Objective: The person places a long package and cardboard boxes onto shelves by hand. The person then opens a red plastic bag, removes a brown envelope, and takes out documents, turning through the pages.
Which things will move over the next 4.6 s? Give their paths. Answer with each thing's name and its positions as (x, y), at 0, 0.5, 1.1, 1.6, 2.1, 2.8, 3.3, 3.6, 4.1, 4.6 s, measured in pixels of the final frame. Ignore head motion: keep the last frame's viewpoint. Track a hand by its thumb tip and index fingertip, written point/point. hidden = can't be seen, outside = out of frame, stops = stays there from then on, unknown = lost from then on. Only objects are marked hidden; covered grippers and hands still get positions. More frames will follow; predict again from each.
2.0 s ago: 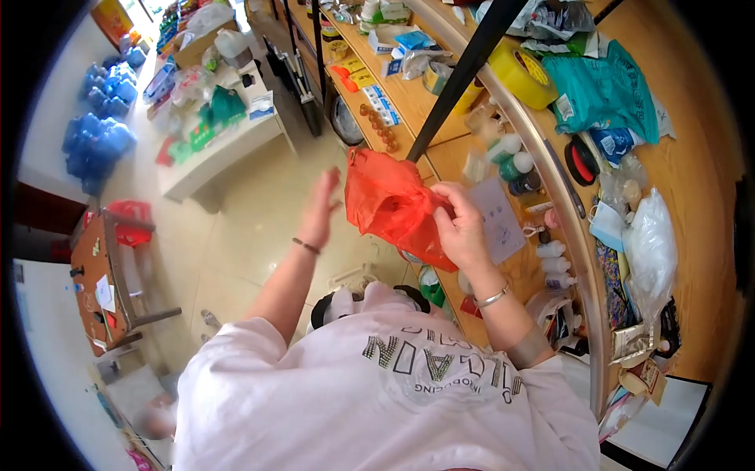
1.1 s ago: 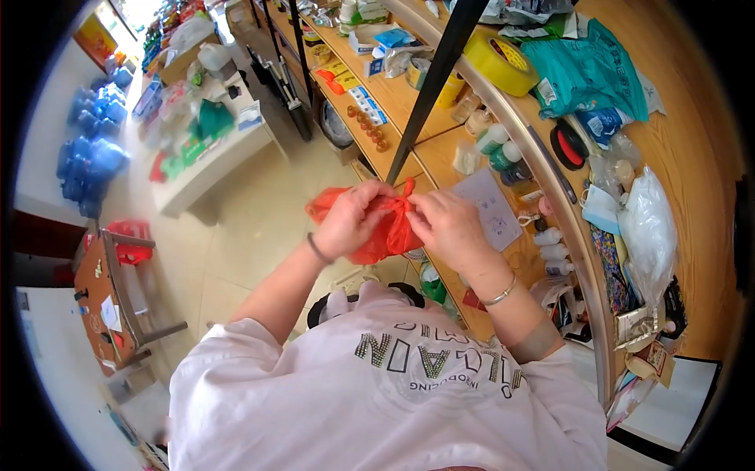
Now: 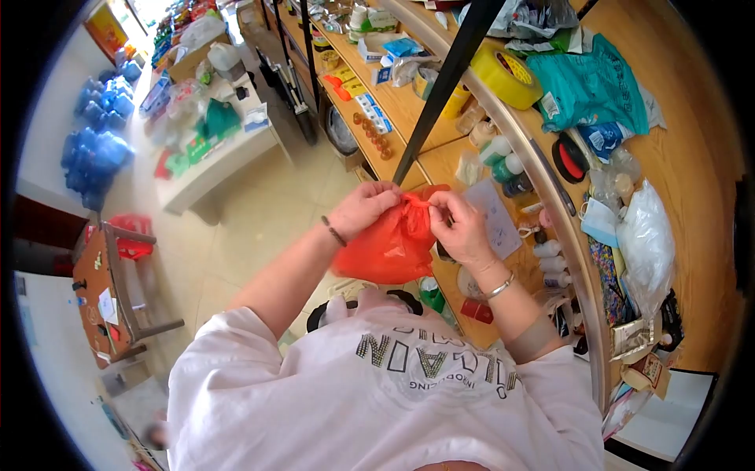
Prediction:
red plastic bag: (389, 245) (390, 243) (381, 247) (365, 203) (367, 232) (371, 224) (387, 224) (394, 254) (379, 265) (347, 256)
brown envelope: hidden hidden hidden hidden hidden hidden (384, 228) (418, 224) (473, 198) (463, 168)
left hand: (396, 201)/(404, 202) (400, 195)/(400, 196) (407, 227)/(415, 202) (299, 161)/(299, 157) (343, 186)/(357, 165) (360, 219)/(378, 157) (347, 223)/(347, 203) (343, 208)/(343, 195) (307, 218)/(309, 200) (261, 201)/(250, 191)
right hand: (431, 214)/(432, 205) (425, 216)/(428, 213) (426, 212)/(425, 200) (439, 231)/(440, 223) (423, 268)/(421, 258) (322, 226)/(316, 211) (398, 248)/(397, 248) (446, 255)/(445, 248) (500, 236)/(499, 217) (495, 216)/(499, 190)

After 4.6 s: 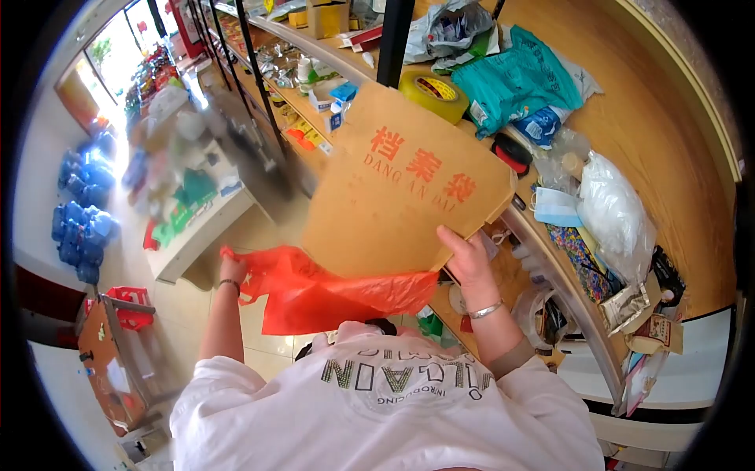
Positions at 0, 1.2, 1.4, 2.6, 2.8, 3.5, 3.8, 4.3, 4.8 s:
red plastic bag: (330, 297) (348, 309) (382, 304) (311, 324) (316, 322) (285, 307) (287, 313) (296, 320) (294, 312)
brown envelope: (401, 194) (349, 186) (334, 197) (403, 300) (418, 295) (443, 217) stops
stack of white printed documents: hidden hidden hidden (329, 241) (340, 241) (364, 222) (368, 222) (371, 225) (367, 230)
left hand: (242, 259)/(232, 251) (256, 226)/(267, 223) (266, 213)/(283, 205) (276, 211)/(296, 206) (293, 229)/(299, 211) (309, 257)/(312, 235) (313, 257)/(314, 234) (318, 254)/(319, 234) (318, 253)/(320, 237)
right hand: (440, 230)/(440, 206) (397, 204)/(394, 180) (391, 198)/(384, 175) (388, 254)/(375, 251) (407, 228)/(399, 213) (425, 223)/(417, 213) (428, 222)/(419, 214) (429, 221)/(421, 213) (422, 223)/(416, 215)

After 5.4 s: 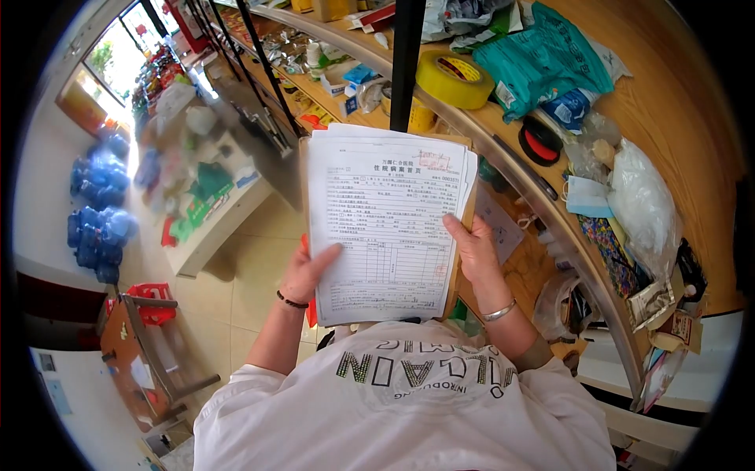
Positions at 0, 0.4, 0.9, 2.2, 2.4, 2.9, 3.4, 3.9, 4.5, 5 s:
red plastic bag: (311, 314) (311, 316) (314, 319) (314, 318) (317, 317) (322, 316) (320, 317) (320, 316) (322, 326) (326, 322)
brown envelope: (468, 210) (473, 212) (477, 216) (468, 222) (469, 221) (475, 226) (488, 216) (492, 214) (498, 218) (508, 225)
stack of white printed documents: (387, 226) (389, 228) (393, 231) (391, 229) (391, 229) (397, 232) (406, 221) (407, 221) (410, 219) (418, 222)
left hand: (336, 249)/(339, 233) (340, 250)/(342, 233) (346, 254)/(348, 236) (336, 243)/(341, 231) (336, 242)/(343, 232) (343, 244)/(348, 231) (347, 238)/(352, 227) (347, 241)/(355, 232) (351, 247)/(355, 233) (355, 247)/(361, 234)
right hand: (447, 217)/(440, 208) (450, 221)/(444, 212) (454, 224)/(447, 216) (455, 234)/(447, 229) (455, 234)/(447, 230) (460, 238)/(453, 234) (471, 229)/(464, 222) (477, 230)/(468, 223) (483, 235)/(476, 226) (491, 241)/(483, 231)

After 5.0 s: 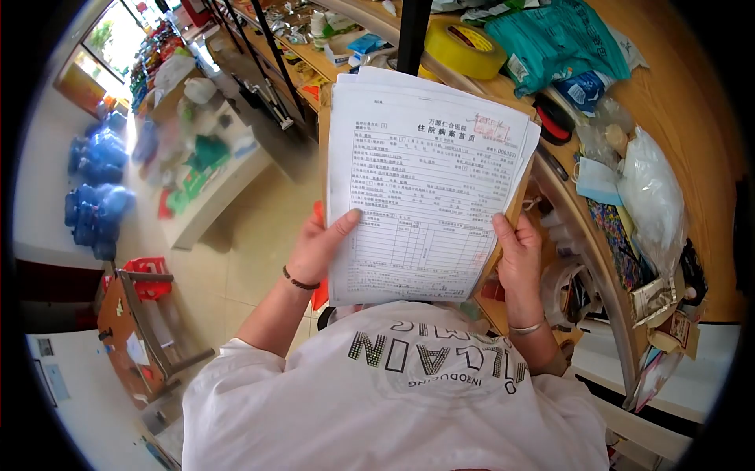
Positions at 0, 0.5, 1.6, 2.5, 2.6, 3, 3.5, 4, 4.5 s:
brown envelope: (518, 200) (516, 203) (503, 206) (509, 224) (506, 223) (504, 225) (518, 230) (525, 242) (524, 240)
stack of white printed documents: (422, 191) (421, 192) (413, 209) (419, 201) (417, 199) (411, 198) (425, 199) (430, 206) (425, 205)
left hand: (354, 215)/(361, 202) (356, 217)/(361, 202) (319, 201)/(348, 204) (338, 218)/(346, 200) stops
right hand: (498, 217)/(490, 205) (497, 218)/(489, 207) (493, 218)/(482, 206) (485, 237)/(483, 217) (480, 244)/(477, 222) (469, 247)/(465, 233) (478, 251)/(475, 237) (485, 258)/(482, 243) (483, 259)/(478, 245)

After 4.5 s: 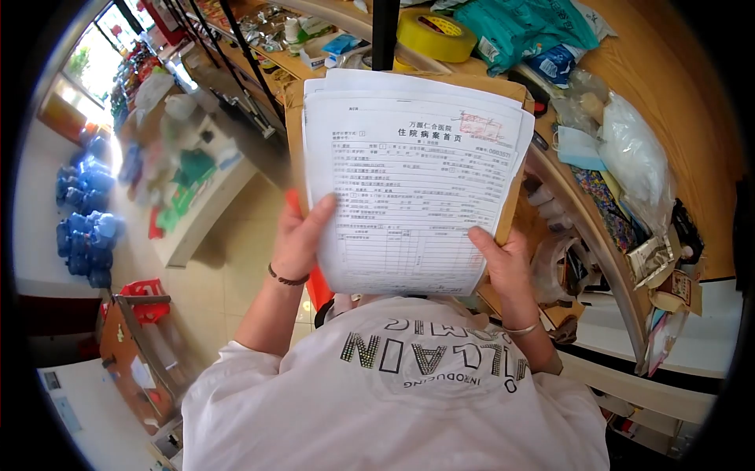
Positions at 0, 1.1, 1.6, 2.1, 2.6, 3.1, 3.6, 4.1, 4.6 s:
red plastic bag: (317, 288) (314, 277) (316, 273) (319, 270) (321, 270) (324, 270) (327, 269) (327, 268) (330, 280)
brown envelope: (511, 206) (515, 198) (517, 196) (515, 197) (517, 199) (517, 199) (509, 197) (494, 185) (472, 173)
stack of white printed documents: (410, 183) (420, 173) (422, 170) (422, 170) (424, 173) (421, 172) (418, 175) (409, 180) (394, 189)
left hand: (328, 200)/(335, 180) (336, 187)/(343, 171) (339, 184)/(348, 168) (342, 183)/(350, 168) unknown
right hand: (474, 231)/(467, 218) (479, 225)/(475, 213) (482, 223)/(478, 211) (482, 220)/(477, 208) (483, 219)/(479, 207) (483, 219)/(478, 208) (479, 222)/(472, 212) (482, 206)/(472, 198) (471, 188)/(457, 184)

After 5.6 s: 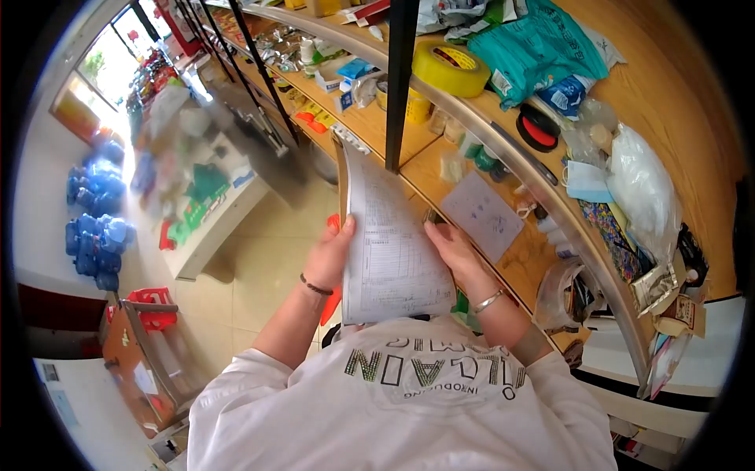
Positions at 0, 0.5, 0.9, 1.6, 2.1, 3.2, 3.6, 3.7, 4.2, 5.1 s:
red plastic bag: (333, 300) (339, 296) (338, 305) (306, 230) (330, 314) (341, 316) (335, 309) (334, 307) (323, 309) (325, 309)
brown envelope: (342, 183) (332, 171) (342, 176) (341, 224) (341, 297) (328, 286) (328, 281) (327, 278) (315, 267) (303, 250)
stack of white printed documents: (389, 245) (395, 246) (398, 233) (416, 228) (389, 226) (381, 225) (384, 234) (382, 228) (373, 225) (370, 214)
left hand: (351, 219)/(366, 215) (340, 217)/(365, 215) (339, 215)/(366, 214) (324, 223)/(331, 210) (342, 231)/(349, 218) (318, 213)/(330, 204) (321, 206)/(335, 202) (316, 204)/(332, 201) (308, 217)/(326, 211) (299, 231)/(319, 221)
right hand: (427, 225)/(434, 226) (437, 229)/(431, 238) (446, 223)/(436, 229) (452, 224)/(437, 228) (449, 203)/(443, 199) (447, 210)/(440, 199) (442, 217)/(436, 215) (443, 221)/(437, 217) (440, 236)/(430, 218) (438, 242)/(430, 232)

